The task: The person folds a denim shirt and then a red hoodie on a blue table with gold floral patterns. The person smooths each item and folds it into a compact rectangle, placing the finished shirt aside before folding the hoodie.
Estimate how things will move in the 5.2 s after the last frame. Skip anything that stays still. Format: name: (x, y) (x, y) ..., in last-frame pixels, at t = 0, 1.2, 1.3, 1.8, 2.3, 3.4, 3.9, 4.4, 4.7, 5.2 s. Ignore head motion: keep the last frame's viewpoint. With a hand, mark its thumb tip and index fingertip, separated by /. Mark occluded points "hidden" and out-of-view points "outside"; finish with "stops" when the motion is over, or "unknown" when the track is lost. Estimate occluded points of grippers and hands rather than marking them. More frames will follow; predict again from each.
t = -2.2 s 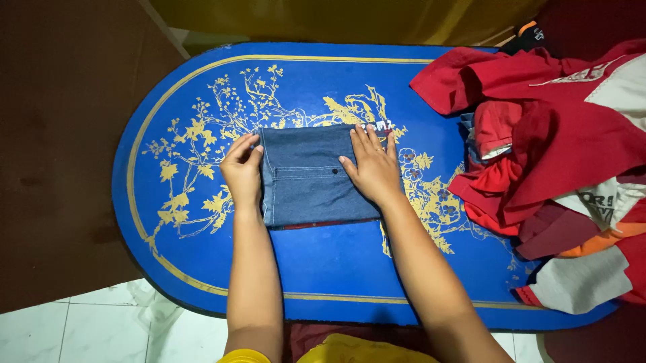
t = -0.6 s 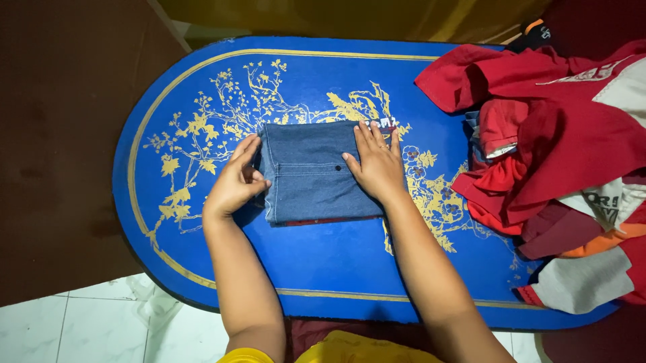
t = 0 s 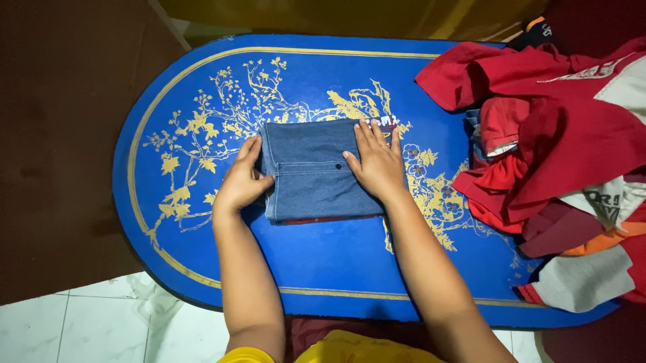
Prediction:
left hand: (273, 181)/(261, 140) (264, 163)/(257, 150) (266, 165)/(263, 155) (266, 166)/(264, 153) (317, 152)/(310, 129) (321, 153)/(302, 128) (341, 155)/(339, 132) (338, 162)/(325, 139) (335, 157)/(317, 137) (292, 156)/(260, 135)
right hand: (345, 154)/(356, 128) (344, 154)/(356, 127) (344, 154)/(355, 127) (343, 154)/(355, 128) (343, 154)/(354, 127) (343, 153)/(354, 127) (344, 152)/(353, 128) (346, 156)/(336, 139) (347, 150)/(363, 126) (372, 147)/(394, 125)

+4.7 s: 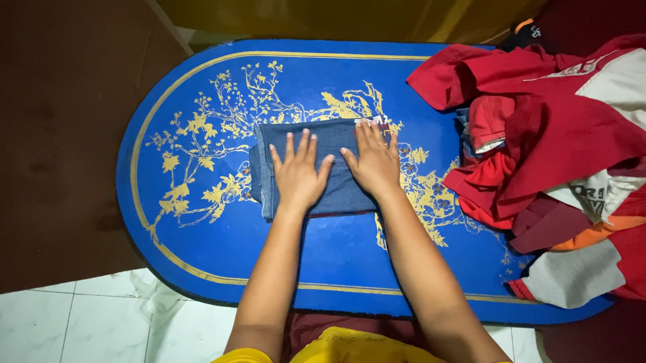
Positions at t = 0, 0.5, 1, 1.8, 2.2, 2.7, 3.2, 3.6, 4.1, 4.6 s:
red and blue denim shirt: (322, 167) (324, 168) (326, 170) (319, 125) (322, 137) (324, 142) (330, 145) (326, 153) (333, 155) (342, 160)
left hand: (331, 158)/(314, 138) (289, 157)/(257, 136) (285, 171)/(264, 150) (264, 136)/(251, 139) (251, 139)/(242, 129) (287, 196)/(294, 169) (280, 162)/(282, 153) (283, 159)/(262, 179) (291, 155)/(281, 137) (308, 139)/(297, 122)
right hand: (343, 150)/(358, 127) (368, 148)/(389, 126) (377, 151)/(388, 144) (396, 139)/(385, 138) (386, 135)/(391, 123) (385, 149)/(377, 133) (391, 133)/(390, 130) (393, 132)/(396, 129) (383, 163)/(387, 165) (390, 159)/(391, 160)

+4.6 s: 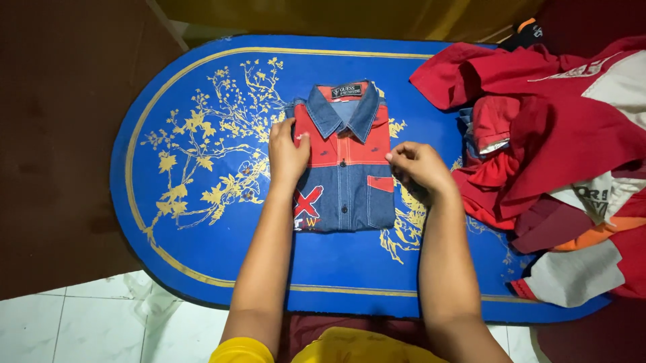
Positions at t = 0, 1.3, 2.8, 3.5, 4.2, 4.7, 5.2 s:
left hand: (307, 138)/(295, 121) (289, 122)/(290, 114) (294, 131)/(300, 119) (292, 130)/(300, 117) (305, 137)/(296, 121) (324, 138)/(321, 127) (327, 144)/(322, 132)
right hand: (389, 158)/(390, 159) (379, 111)/(385, 105) (377, 128)/(376, 89) (377, 122)/(374, 103) (366, 125)/(372, 109) (356, 134)/(358, 121) (353, 138)/(356, 123)

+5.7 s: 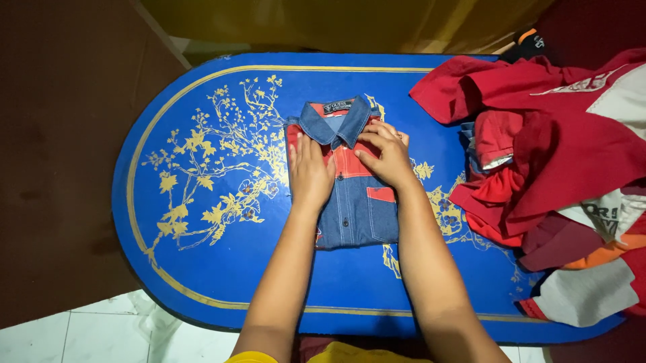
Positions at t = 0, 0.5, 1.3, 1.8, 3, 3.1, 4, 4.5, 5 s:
left hand: (333, 160)/(317, 140) (334, 159)/(321, 142) (330, 205)/(334, 181) (334, 179)/(329, 154) (334, 181)/(319, 156) (334, 179)/(319, 154) (332, 180)/(330, 155) (336, 195)/(325, 170) (336, 197)/(324, 171)
right hand: (356, 155)/(357, 140) (351, 174)/(356, 152) (342, 165)/(354, 147) (342, 166)/(353, 148) (335, 147)/(339, 142) (336, 146)/(340, 139) (339, 169)/(336, 154) stops

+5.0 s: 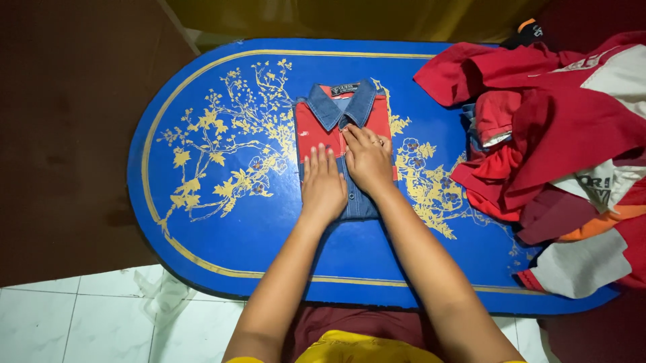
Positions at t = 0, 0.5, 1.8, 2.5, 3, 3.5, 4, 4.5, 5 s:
left hand: (341, 176)/(330, 151) (331, 138)/(312, 119) (335, 159)/(320, 138) (337, 159)/(320, 138) (337, 169)/(329, 142) (328, 132)/(310, 110) (339, 186)/(324, 161) (340, 191)/(325, 166) (340, 200)/(329, 174)
right hand: (347, 149)/(343, 132) (348, 149)/(343, 132) (354, 155)/(367, 134) (353, 147)/(369, 131) (351, 139)/(365, 127) (350, 137)/(364, 122) (349, 139)/(364, 132) (354, 173)/(360, 149) (366, 198)/(369, 168)

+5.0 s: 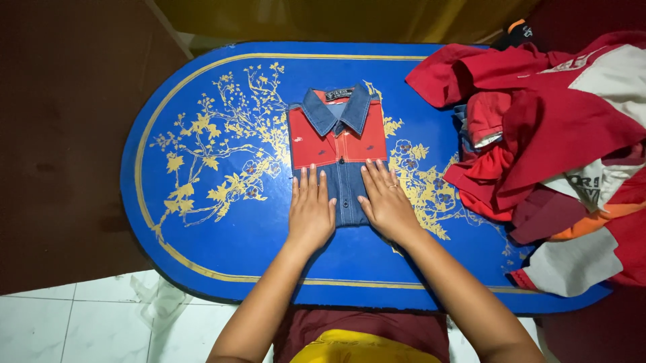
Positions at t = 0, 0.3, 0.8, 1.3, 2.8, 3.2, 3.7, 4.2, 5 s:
red and blue denim shirt: (339, 157) (337, 157) (310, 133) (274, 123) (203, 137) stops
left hand: (334, 201)/(323, 174) (333, 195)/(319, 170) (303, 170)/(291, 147) (266, 160)/(253, 138) (185, 173)/(173, 151) (191, 171)/(183, 159) (277, 163)/(260, 139) (351, 152)/(344, 130) (477, 163)/(490, 130)
right hand: (359, 198)/(362, 168) (352, 196)/(359, 166) (325, 169)/(331, 140) (290, 159)/(296, 129) (222, 182)/(228, 150) (234, 185)/(240, 154) (284, 171)/(292, 144) (365, 156)/(375, 131) (535, 154)/(589, 124)

